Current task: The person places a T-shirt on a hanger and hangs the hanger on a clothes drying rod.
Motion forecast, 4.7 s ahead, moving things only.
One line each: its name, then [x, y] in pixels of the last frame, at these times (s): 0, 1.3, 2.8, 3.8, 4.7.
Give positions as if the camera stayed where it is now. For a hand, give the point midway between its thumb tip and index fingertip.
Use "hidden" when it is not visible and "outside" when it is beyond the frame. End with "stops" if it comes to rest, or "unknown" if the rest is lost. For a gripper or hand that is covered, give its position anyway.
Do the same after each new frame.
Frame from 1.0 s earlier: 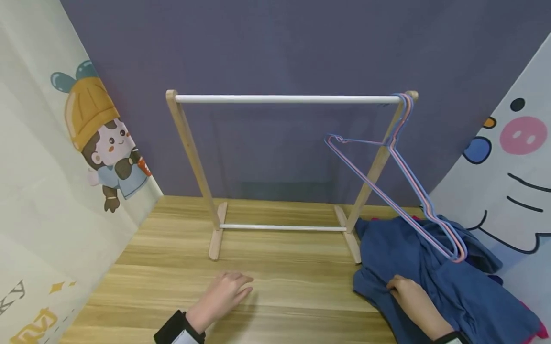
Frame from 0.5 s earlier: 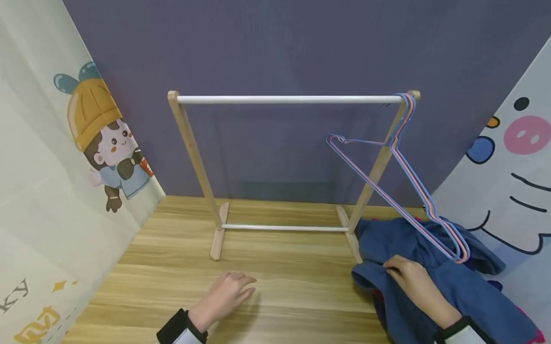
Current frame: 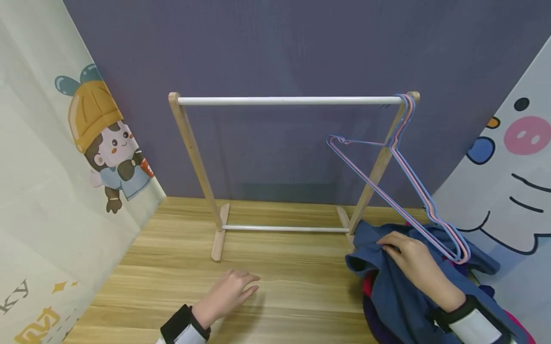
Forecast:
blue T-shirt: [413, 294] [371, 244] [289, 247] [282, 249] [298, 258]
left hand: [260, 287] [263, 270] [271, 209] [273, 203] [262, 209]
right hand: [385, 249] [371, 167] [309, 189] [281, 255] [337, 245]

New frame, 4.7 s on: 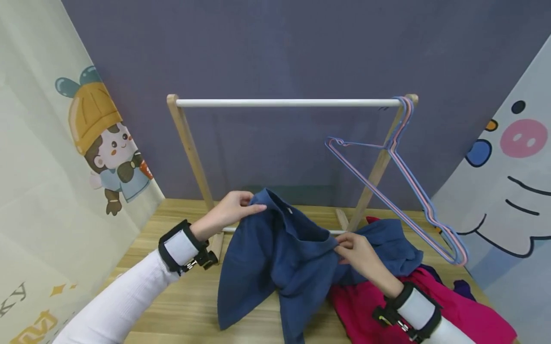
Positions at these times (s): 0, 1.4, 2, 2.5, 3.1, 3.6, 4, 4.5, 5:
blue T-shirt: [297, 260] [303, 269] [305, 273] [305, 273] [303, 272] stops
blue wire hanger: [390, 175] [390, 175] [390, 175] [388, 174] [383, 172] [378, 169] [378, 168] [364, 200] [363, 216]
left hand: [260, 210] [254, 231] [251, 234] [249, 235] [246, 233] [249, 229] [246, 227] [239, 220] [235, 228]
right hand: [336, 247] [358, 224] [422, 197] [435, 194] [426, 185] [431, 183] [436, 181] [429, 208] [430, 220]

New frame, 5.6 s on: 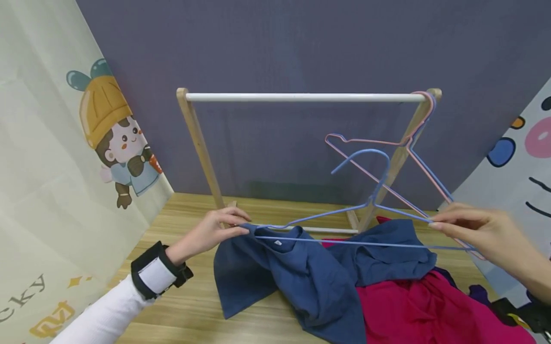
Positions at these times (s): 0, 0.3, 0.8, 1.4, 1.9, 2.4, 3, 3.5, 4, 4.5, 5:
blue T-shirt: [310, 275] [313, 277] [316, 277] [316, 274] [314, 265] [311, 262] [306, 259] [304, 261] [310, 263] [324, 259] [333, 259]
blue wire hanger: [370, 222] [354, 226] [330, 222] [297, 221] [280, 207] [275, 202] [268, 196] [268, 199] [263, 200] [264, 205] [274, 212]
left hand: [249, 233] [255, 242] [266, 235] [278, 229] [283, 208] [277, 197] [270, 194] [269, 197] [264, 203] [264, 211] [274, 215]
right hand: [440, 225] [421, 230] [390, 228] [357, 224] [335, 215] [332, 204] [321, 247] [313, 234] [344, 244] [378, 232] [367, 216]

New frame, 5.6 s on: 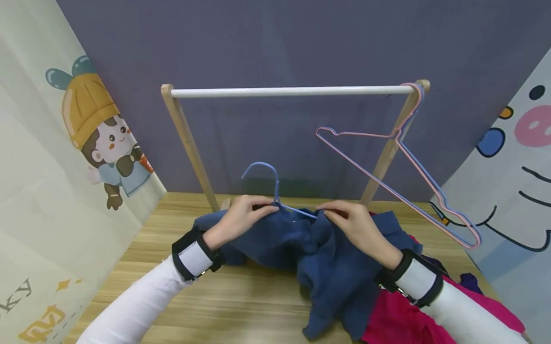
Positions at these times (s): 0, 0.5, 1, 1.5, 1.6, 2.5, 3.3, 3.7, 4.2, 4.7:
blue T-shirt: [323, 253] [318, 259] [318, 256] [318, 248] [317, 246] [303, 262] [243, 240] [232, 238] [230, 245] [228, 232]
blue wire hanger: [278, 204] [280, 206] [288, 203] [297, 192] [296, 190] [266, 189] [207, 128] [196, 131] [194, 146] [192, 152]
left hand: [280, 207] [280, 207] [266, 208] [249, 201] [246, 197] [244, 171] [192, 170] [179, 181] [174, 182] [179, 158]
right hand: [325, 212] [327, 241] [345, 237] [361, 226] [362, 225] [322, 277] [227, 208] [205, 193] [190, 207] [226, 214]

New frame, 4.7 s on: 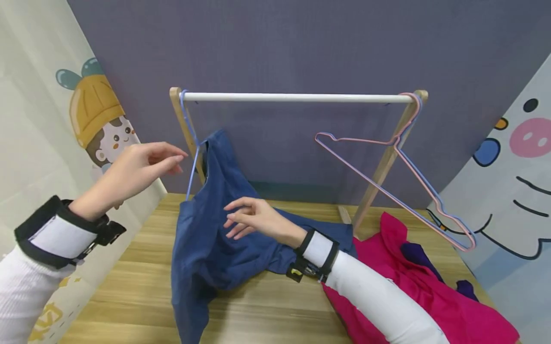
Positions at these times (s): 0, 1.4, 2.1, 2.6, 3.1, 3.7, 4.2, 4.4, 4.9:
magenta T-shirt: [418, 291] [418, 291] [417, 284] [399, 285] [394, 277] [378, 266] [373, 249] [367, 246] [338, 233]
left hand: [185, 158] [322, 264] [311, 271] [317, 265] [337, 247] [324, 216] [317, 203] [313, 201] [279, 192]
right hand: [228, 214] [362, 319] [363, 294] [364, 250] [346, 227] [358, 238] [366, 290] [367, 273] [373, 239]

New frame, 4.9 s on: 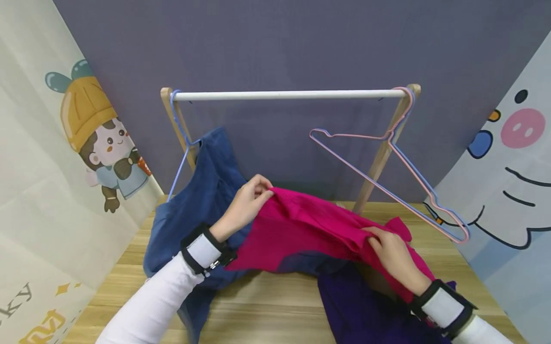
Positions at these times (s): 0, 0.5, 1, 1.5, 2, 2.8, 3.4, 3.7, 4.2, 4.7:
magenta T-shirt: [327, 231] [325, 231] [326, 245] [325, 249] [324, 248] [321, 248] [321, 250] [321, 254] [322, 255] [320, 250]
pink wire hanger: [386, 166] [386, 166] [386, 166] [386, 166] [392, 167] [382, 172] [396, 209] [380, 216] [343, 212] [304, 211]
left hand: [274, 190] [255, 197] [266, 210] [279, 215] [279, 214] [272, 214] [271, 215] [276, 226] [285, 229] [295, 218]
right hand: [370, 234] [372, 203] [369, 217] [391, 198] [428, 168] [428, 171] [440, 205] [420, 214] [379, 208] [339, 210]

